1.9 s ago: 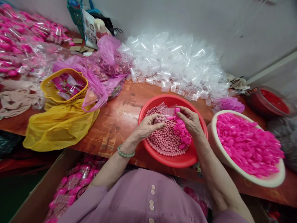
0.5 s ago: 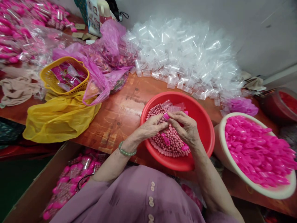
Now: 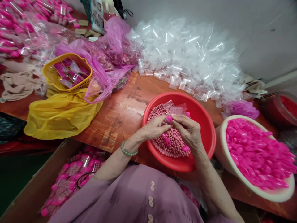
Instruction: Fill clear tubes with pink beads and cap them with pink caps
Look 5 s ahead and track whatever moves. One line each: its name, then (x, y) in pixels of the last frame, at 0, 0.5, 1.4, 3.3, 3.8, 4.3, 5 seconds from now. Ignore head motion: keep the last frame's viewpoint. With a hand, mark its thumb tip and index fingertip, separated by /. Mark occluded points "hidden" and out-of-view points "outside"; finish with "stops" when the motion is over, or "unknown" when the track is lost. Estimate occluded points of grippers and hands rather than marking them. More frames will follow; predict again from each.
clear tube with pink beads: (165, 122) (165, 121) (169, 124) (121, 141) hidden hidden hidden
pink cap: (169, 118) (166, 116) (169, 115) (122, 135) hidden hidden hidden
left hand: (173, 126)/(178, 123) (174, 118)/(174, 122) (178, 122)/(176, 123) (124, 129)/(131, 128) (88, 162)/(85, 167) unknown
right hand: (171, 121)/(168, 118) (165, 127)/(165, 116) (162, 128)/(168, 108) (168, 133)/(168, 130) (176, 135)/(174, 133) (171, 116)/(169, 115) (156, 129)/(160, 130)

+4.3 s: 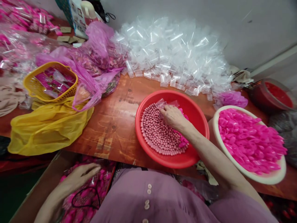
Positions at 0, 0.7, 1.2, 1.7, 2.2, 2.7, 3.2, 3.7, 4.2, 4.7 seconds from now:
clear tube with pink beads: hidden hidden hidden (155, 126) (154, 119) (155, 120) (161, 122) (161, 119) (160, 117) (158, 118)
right hand: (164, 114)/(162, 113) (151, 129)/(155, 129) (153, 134)/(157, 135) (155, 129)/(154, 130) (154, 149)/(148, 144) (159, 128)/(153, 128) (161, 123)/(158, 123) (177, 115)/(174, 114) (167, 116)/(167, 116) (173, 110)/(170, 108)

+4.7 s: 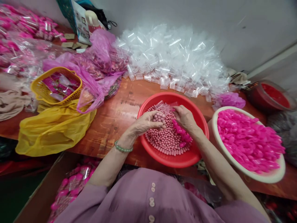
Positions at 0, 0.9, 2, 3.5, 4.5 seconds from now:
clear tube with pink beads: (159, 119) (158, 116) (156, 113) (159, 119) (161, 117)
pink cap: hidden (167, 116) (162, 117) (163, 111) (168, 111)
left hand: (166, 125)/(163, 118) (166, 116)/(163, 113) (163, 120)/(163, 112) (160, 110)/(166, 118) (166, 120)/(167, 116)
right hand: (173, 111)/(170, 110) (169, 115)/(168, 113) (161, 121)/(158, 110) (162, 111)/(162, 107) (169, 111)/(168, 108)

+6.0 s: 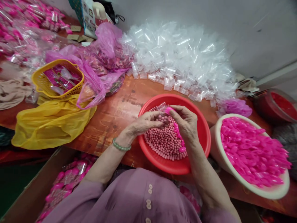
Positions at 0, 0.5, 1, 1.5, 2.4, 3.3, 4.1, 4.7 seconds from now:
pink cap: (168, 111) (173, 111) (173, 110) (172, 111) (169, 112) (176, 111) (172, 113) (168, 118)
left hand: (165, 125)/(170, 117) (167, 126)/(171, 120) (169, 129)/(171, 123) (172, 127)/(173, 122) (169, 130)/(171, 121) (171, 129)/(170, 124) (171, 128)/(169, 122) (172, 127)/(169, 126)
right hand: (169, 111)/(170, 107) (173, 109)/(174, 106) (174, 109)/(174, 106) (172, 111)/(173, 106) (170, 112)/(170, 108) (176, 111)/(177, 107) (173, 113)/(173, 108) (172, 117)/(167, 116)

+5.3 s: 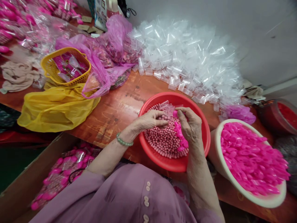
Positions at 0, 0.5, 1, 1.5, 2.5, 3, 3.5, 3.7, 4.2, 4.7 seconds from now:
clear tube with pink beads: (164, 118) (164, 118) (164, 117) (164, 116) (163, 115) (163, 116) (171, 113) (162, 115) (166, 112) (186, 112)
pink cap: (175, 114) (171, 116) (171, 115) (171, 111) (166, 108) (166, 110) (176, 107) (165, 110) (170, 105) (194, 106)
left hand: (172, 124)/(169, 122) (172, 124)/(167, 123) (172, 123)/(166, 123) (171, 122)/(168, 119) (169, 116)/(167, 117) (169, 117)/(166, 119) (162, 101)/(167, 113) (161, 98)/(168, 111) (163, 100)/(171, 107) (161, 99)/(168, 116)
right hand: (178, 111)/(174, 111) (174, 114)/(170, 113) (173, 112)/(171, 111) (171, 110)/(172, 108) (154, 123)/(166, 103) (159, 121)/(166, 105) (163, 115)/(179, 100) (160, 119)/(175, 103) (156, 118)/(171, 100) (166, 115)/(192, 99)

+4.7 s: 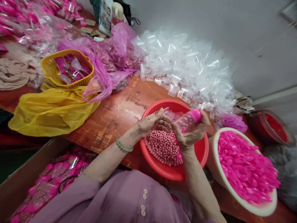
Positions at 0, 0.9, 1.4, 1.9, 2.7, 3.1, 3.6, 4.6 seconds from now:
clear tube with pink beads: (187, 121) (165, 121) (161, 121) (159, 122) (160, 121) (160, 120) (160, 121) (147, 146)
pink cap: (196, 115) (169, 113) (165, 115) (162, 116) (164, 114) (163, 114) (164, 114) (145, 139)
left hand: (164, 107)/(170, 124) (166, 109)/(174, 118) (162, 104)/(172, 121) (161, 104)/(170, 118) (161, 102)/(173, 118) (161, 102)/(172, 117) (163, 105)/(168, 120) (154, 147)/(152, 149)
right hand: (168, 123)/(194, 108) (156, 126)/(170, 108) (154, 127)/(164, 110) (153, 126)/(162, 110) (152, 127)/(163, 109) (153, 126)/(163, 109) (153, 126)/(163, 109) (140, 155)/(144, 134)

